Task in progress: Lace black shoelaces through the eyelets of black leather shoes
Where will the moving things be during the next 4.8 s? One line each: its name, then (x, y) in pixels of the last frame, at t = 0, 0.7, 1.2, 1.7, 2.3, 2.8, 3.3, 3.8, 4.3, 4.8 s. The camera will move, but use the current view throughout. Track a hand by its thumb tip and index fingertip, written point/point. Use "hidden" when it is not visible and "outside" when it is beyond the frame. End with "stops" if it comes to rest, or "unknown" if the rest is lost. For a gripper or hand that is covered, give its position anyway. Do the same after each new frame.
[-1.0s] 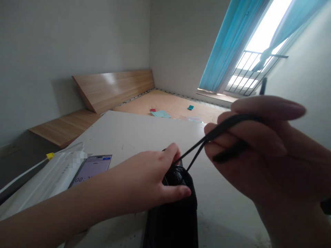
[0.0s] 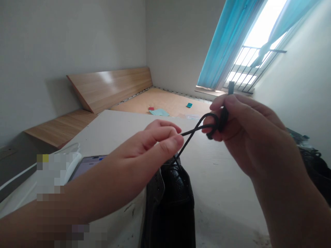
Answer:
black shoelace: (193, 132) (174, 165) (164, 169) (170, 168) (171, 167) (168, 166) (167, 166) (167, 168) (162, 168) (161, 170)
left hand: (182, 135)/(179, 153) (115, 61)/(113, 104) (155, 138)/(140, 155) (161, 171)/(148, 185) (164, 171)/(152, 186) (143, 177)/(138, 193) (146, 175)/(140, 188) (146, 174)/(138, 187) (154, 173)/(142, 184) (155, 173)/(142, 186)
right hand: (220, 94)/(213, 109) (201, 138)/(194, 144) (194, 180)/(197, 189) (182, 175)/(189, 182) (183, 178)/(179, 174) (189, 180)/(183, 187) (188, 167)/(186, 177) (176, 124)/(174, 134) (173, 172)/(171, 178) (170, 173)/(169, 178)

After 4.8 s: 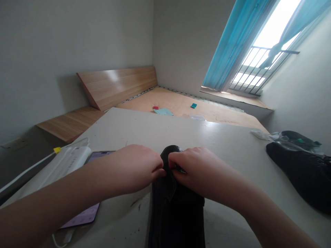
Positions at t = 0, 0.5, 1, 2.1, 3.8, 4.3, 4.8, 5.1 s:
black leather shoe: (177, 200) (177, 200) (180, 200) (178, 204) (178, 208) (180, 210) (180, 206) (180, 206)
black shoelace: (170, 167) (170, 170) (200, 153) (205, 162) hidden hidden (223, 143) (186, 167)
left hand: (163, 171)/(150, 182) (161, 171)/(151, 185) (179, 161)/(187, 165) (186, 172)/(195, 170) (182, 190)/(195, 166) (191, 183)/(190, 175) (195, 142)/(189, 169) (155, 94)/(157, 126)
right hand: (178, 171)/(178, 176) (179, 176)/(180, 179) (226, 109)/(234, 119) (205, 130)/(210, 140) unknown

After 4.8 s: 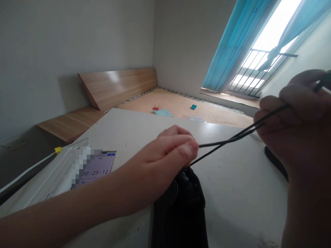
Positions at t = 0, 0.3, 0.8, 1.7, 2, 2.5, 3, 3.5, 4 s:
black leather shoe: (179, 203) (179, 203) (179, 203) (181, 197) (180, 198) (180, 199) (180, 196) (180, 199) (178, 202)
black shoelace: (220, 144) (185, 167) (180, 172) (185, 171) (188, 174) (188, 172) (185, 172) (199, 182) (179, 176)
left hand: (194, 143)/(188, 168) (156, 98)/(157, 128) (157, 178)/(142, 192) (172, 170)/(179, 174) (172, 176)/(179, 180) (162, 181)/(179, 178) (165, 176)/(177, 173) (170, 181)/(184, 174) (165, 181)/(177, 175)

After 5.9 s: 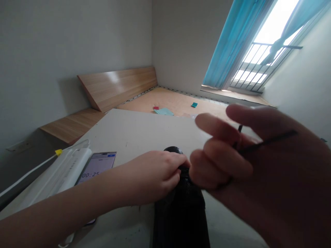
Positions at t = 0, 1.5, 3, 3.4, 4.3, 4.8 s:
black shoelace: (194, 174) (182, 158) (177, 175) (184, 175) (185, 179) (183, 175)
left hand: (179, 173)/(185, 178) (189, 144)/(188, 161) (156, 173)/(138, 190) (175, 181)/(170, 177) (176, 182)/(169, 193) (177, 180)/(166, 193)
right hand: (214, 109)/(244, 150) (216, 181)/(215, 194) (197, 165)/(201, 173) (188, 179)/(199, 175) (190, 187)/(201, 188) (182, 182)/(204, 184)

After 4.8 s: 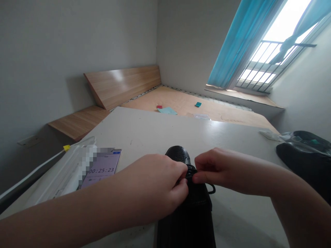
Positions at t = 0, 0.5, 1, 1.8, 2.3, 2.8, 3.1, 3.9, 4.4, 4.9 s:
black shoelace: (191, 176) (193, 179) (200, 174) (192, 171) (193, 174) (196, 170) (196, 170) (195, 171) (196, 173) (197, 170)
left hand: (184, 180)/(173, 193) (183, 179)/(170, 192) (197, 174)/(193, 185) (195, 178)/(194, 176) (192, 180)/(198, 181) (194, 171)/(196, 171) (198, 170)/(196, 168) (199, 172)/(200, 179) (195, 181)/(200, 179) (193, 180)/(205, 178)
right hand: (190, 182)/(211, 185) (202, 184)/(219, 192) (208, 174)/(206, 181) (198, 171)/(197, 174) (196, 170)/(198, 175) (198, 171)/(203, 179) (198, 173)/(203, 181) (206, 177)/(198, 181) (201, 176)/(201, 179) (200, 173)/(196, 183)

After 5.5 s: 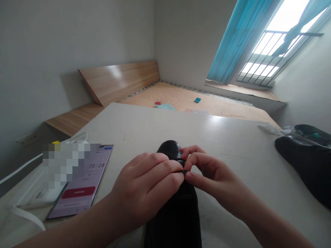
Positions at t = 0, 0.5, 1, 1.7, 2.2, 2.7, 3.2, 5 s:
black leather shoe: (173, 198) (173, 198) (173, 198) (173, 198) (173, 198) hidden hidden (299, 166)
black shoelace: (184, 169) (183, 168) (182, 173) (182, 169) (182, 168) (177, 167) (233, 155) (233, 155)
left hand: (175, 179)/(182, 179) (175, 171)/(176, 176) (177, 176)/(169, 183) (169, 168)/(161, 180) (172, 170)/(163, 183) (167, 160)/(155, 184) (176, 182)/(166, 205) (181, 204)/(182, 213)
right hand: (182, 173)/(185, 175) (190, 160)/(192, 167) (186, 164)/(187, 174) (194, 159)/(197, 173) (191, 152)/(193, 163) unknown

